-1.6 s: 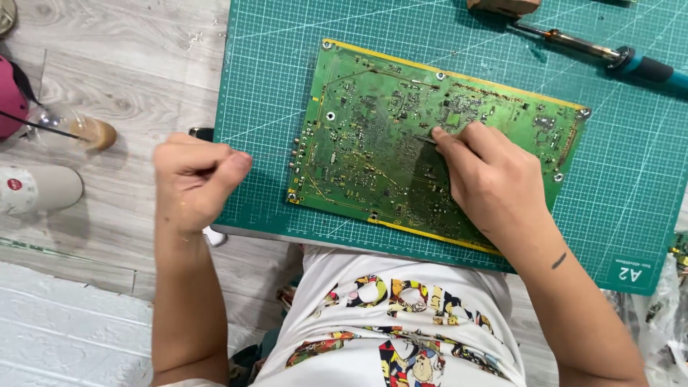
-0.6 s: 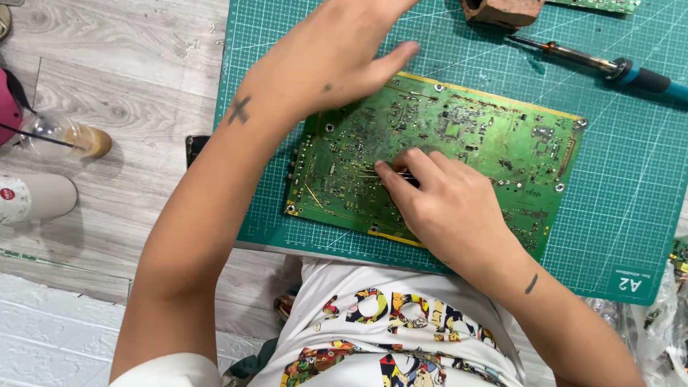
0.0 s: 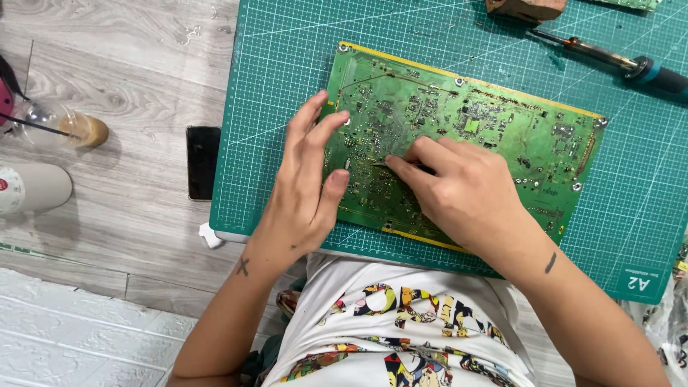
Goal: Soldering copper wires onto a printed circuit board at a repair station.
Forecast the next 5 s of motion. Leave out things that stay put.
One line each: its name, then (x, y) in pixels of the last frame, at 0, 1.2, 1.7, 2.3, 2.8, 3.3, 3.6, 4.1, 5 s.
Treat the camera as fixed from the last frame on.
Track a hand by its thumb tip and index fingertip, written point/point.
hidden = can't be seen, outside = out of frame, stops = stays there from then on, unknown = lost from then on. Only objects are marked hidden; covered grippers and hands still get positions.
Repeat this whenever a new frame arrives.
green circuit board: (451, 157) (452, 156) (453, 158) (456, 158) (451, 174) (447, 179) stops
left hand: (344, 164)/(346, 113) (361, 171)/(353, 111) (349, 168)/(353, 113) (354, 167)/(357, 114) (341, 171)/(352, 113) stops
right hand: (407, 174)/(390, 157) (406, 171)/(394, 159) (413, 171)/(400, 151) (415, 160)/(402, 163) (397, 173)/(394, 167) (401, 177)/(387, 167) (401, 169)/(402, 157) (404, 174)/(395, 168) (401, 186)/(390, 174)

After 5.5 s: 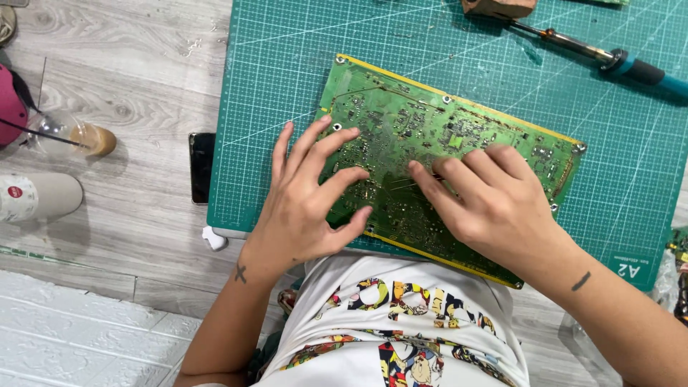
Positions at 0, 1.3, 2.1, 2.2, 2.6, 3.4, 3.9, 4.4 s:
green circuit board: (435, 172) (456, 164) stops
metal tweezers: (419, 180) (436, 197) (431, 196) (431, 196) (427, 193) (423, 191) (427, 194) (429, 195)
left hand: (366, 207)/(364, 179) (387, 191)/(388, 185) (388, 195)/(388, 190) (389, 195)/(389, 190) (390, 195)/(390, 189) stops
right hand: (433, 180)/(416, 159) (448, 206)/(433, 184) (444, 209)/(423, 186) (445, 207)/(424, 187) (443, 203)/(425, 191) (437, 194)/(432, 194) stops

